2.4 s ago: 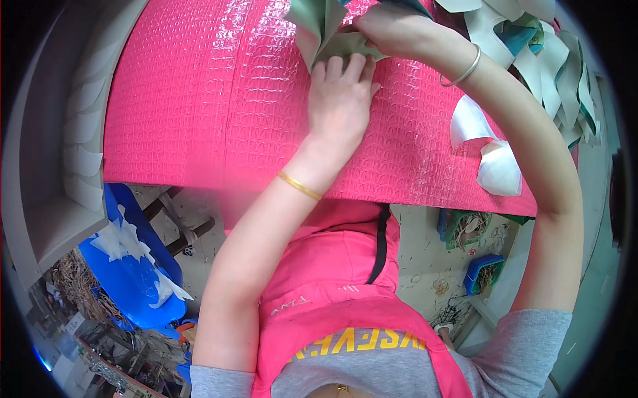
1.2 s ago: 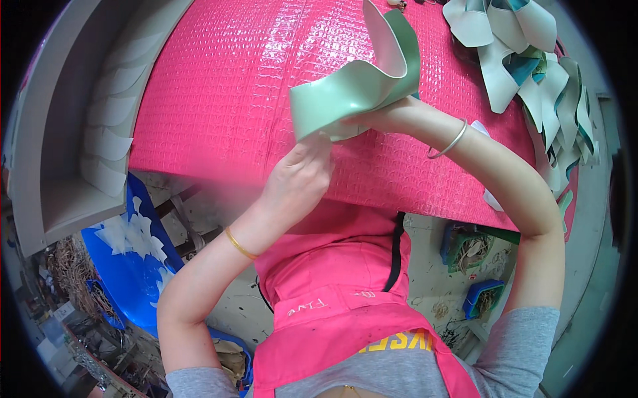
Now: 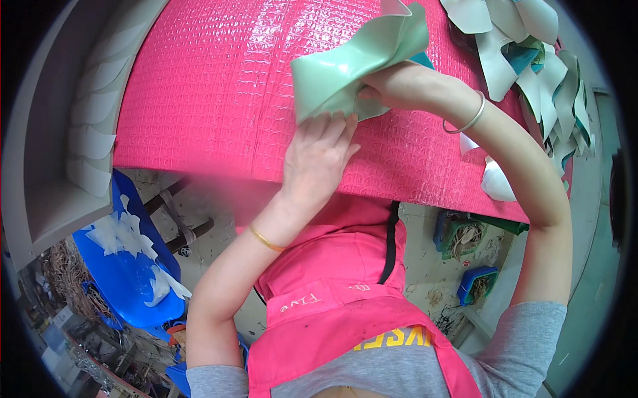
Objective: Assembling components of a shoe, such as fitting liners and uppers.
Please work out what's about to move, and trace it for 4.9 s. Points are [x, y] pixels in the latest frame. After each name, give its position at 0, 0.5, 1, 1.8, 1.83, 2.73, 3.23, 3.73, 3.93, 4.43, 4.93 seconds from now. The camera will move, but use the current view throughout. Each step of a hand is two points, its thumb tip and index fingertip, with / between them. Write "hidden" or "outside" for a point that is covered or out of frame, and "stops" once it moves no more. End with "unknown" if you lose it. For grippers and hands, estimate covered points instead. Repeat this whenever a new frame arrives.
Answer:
mint green shoe upper with lining: [354, 65] [365, 67] [365, 69] [382, 69] [380, 69] [389, 62] [370, 83] [361, 69] [343, 90] [327, 86] [355, 110]
left hand: [350, 149]/[353, 118] [360, 145]/[361, 113] [365, 144]/[364, 110] [395, 133]/[396, 101] [397, 133]/[397, 100] [320, 128]/[318, 117] [368, 162]/[381, 128] [429, 157]/[419, 145] [386, 179]/[388, 151] [289, 42]/[270, 49] [332, 26]/outside
right hand: [366, 100]/[357, 85] [388, 98]/[373, 77] [376, 96]/[370, 74] [405, 74]/[399, 66] [407, 75]/[399, 66] [333, 121]/[323, 90] [431, 160]/[434, 157] [426, 142]/[411, 129] [378, 88]/[372, 39] [364, 141]/[359, 136] [372, 85]/[367, 70]

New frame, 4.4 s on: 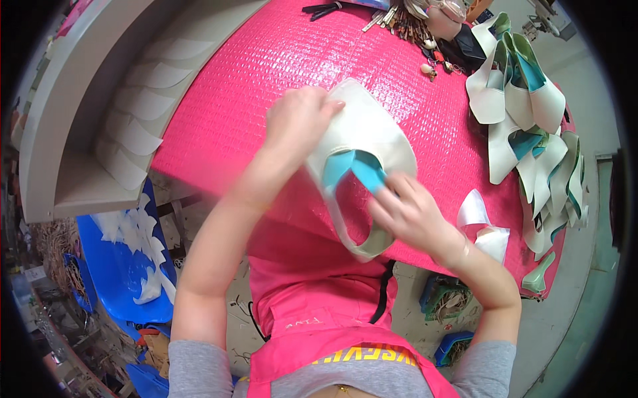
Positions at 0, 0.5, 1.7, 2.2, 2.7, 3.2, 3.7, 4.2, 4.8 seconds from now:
mint green shoe upper with lining: [364, 159] [380, 182] [379, 205] [370, 224] [377, 175] [373, 193] [363, 206] [361, 207] [366, 215]
left hand: [342, 112]/[323, 112] [384, 116]/[375, 71] [355, 192]/[359, 188] [352, 183]/[342, 178] [372, 243]/[370, 223] [361, 250]/[348, 261] [366, 240]/[365, 230] [357, 238]/[357, 211] [351, 213]/[352, 184]
right hand: [383, 209]/[380, 205] [398, 164]/[397, 151] [396, 218]/[398, 196] [421, 222]/[423, 204] [396, 163]/[397, 154] [397, 143]/[390, 136] [363, 188]/[353, 178] [355, 185]/[345, 173] [357, 166]/[353, 152]

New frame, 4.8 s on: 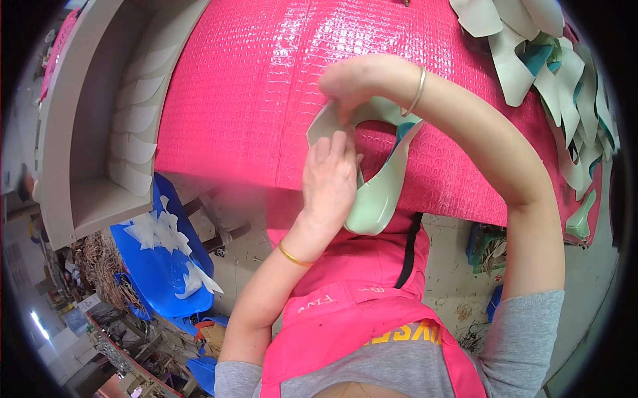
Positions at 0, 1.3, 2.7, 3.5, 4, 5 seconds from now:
mint green shoe upper with lining: [369, 164] [373, 135] [353, 149] [360, 148] [368, 148] [391, 160]
left hand: [351, 165]/[345, 134] [354, 79]/[351, 56] [332, 161]/[327, 132] [345, 140]/[344, 114] [353, 140]/[354, 116] [394, 99]/[397, 83]
right hand: [345, 115]/[340, 101] [375, 89]/[373, 78] [334, 114]/[332, 95] [352, 101]/[357, 88] [364, 97]/[369, 83] [408, 133]/[404, 127]

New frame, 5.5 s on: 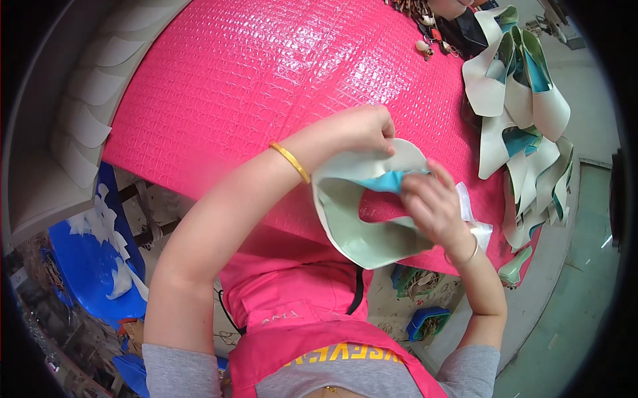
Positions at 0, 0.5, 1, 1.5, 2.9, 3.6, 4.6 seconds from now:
mint green shoe upper with lining: [369, 199] [361, 198] [370, 195] [377, 209] [366, 210] [366, 211] [363, 201]
left hand: [390, 152]/[383, 146] [393, 150]/[384, 138] [401, 172]/[407, 154] [412, 156]/[421, 152] [406, 168]/[410, 166] [405, 160]/[401, 154] [396, 141]/[392, 136]
right hand: [407, 201]/[409, 199] [403, 209]/[401, 199] [416, 168]/[411, 160] [425, 193]/[422, 180] [423, 179]/[423, 181] [419, 183]/[420, 187] [407, 184]/[402, 171]

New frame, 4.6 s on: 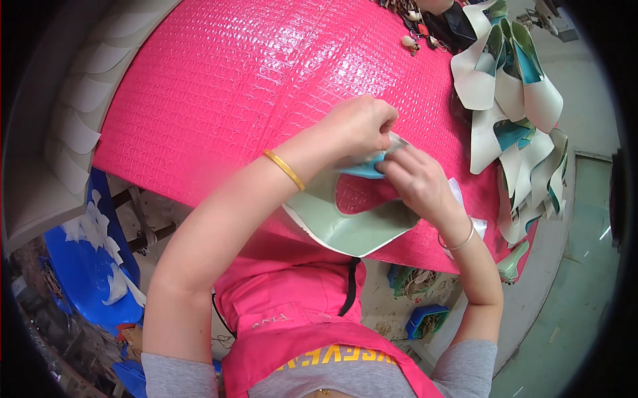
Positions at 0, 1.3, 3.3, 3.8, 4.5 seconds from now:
mint green shoe upper with lining: [351, 199] [340, 190] [351, 204] stops
left hand: [383, 138]/[380, 132] [336, 241]/[338, 221] [345, 195]/[356, 173] [347, 196]/[361, 175] [358, 204]/[377, 180]
right hand: [396, 181]/[390, 168] [370, 178]/[375, 170] [372, 159]/[388, 159] [381, 177]/[391, 170] [394, 187]/[406, 168]

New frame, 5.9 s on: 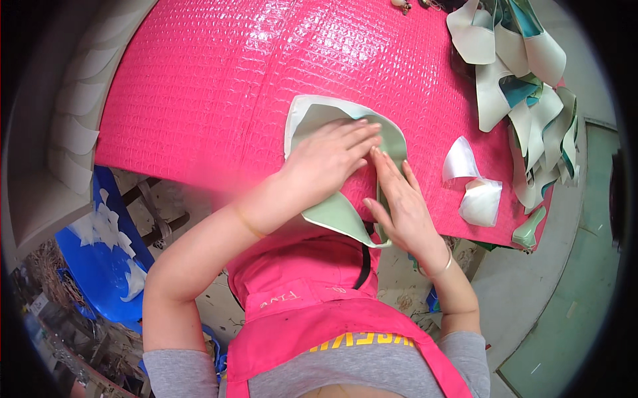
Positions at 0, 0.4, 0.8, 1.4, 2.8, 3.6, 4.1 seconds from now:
mint green shoe upper with lining: [347, 174] [346, 172] [356, 147] [330, 112] [330, 92] [312, 80] [309, 92]
left hand: [357, 166]/[378, 142] [335, 96]/[347, 66] [393, 249]/[383, 244] [275, 167]/[288, 148] [320, 141]/[328, 127] [263, 54]/[280, 57] [274, 42]/[286, 62]
right hand: [373, 200]/[374, 155] [364, 163]/[366, 122] [381, 108]/[363, 77] [330, 185]/[308, 139] [400, 92]/[388, 63] [284, 130]/[308, 135] [288, 168]/[311, 181]

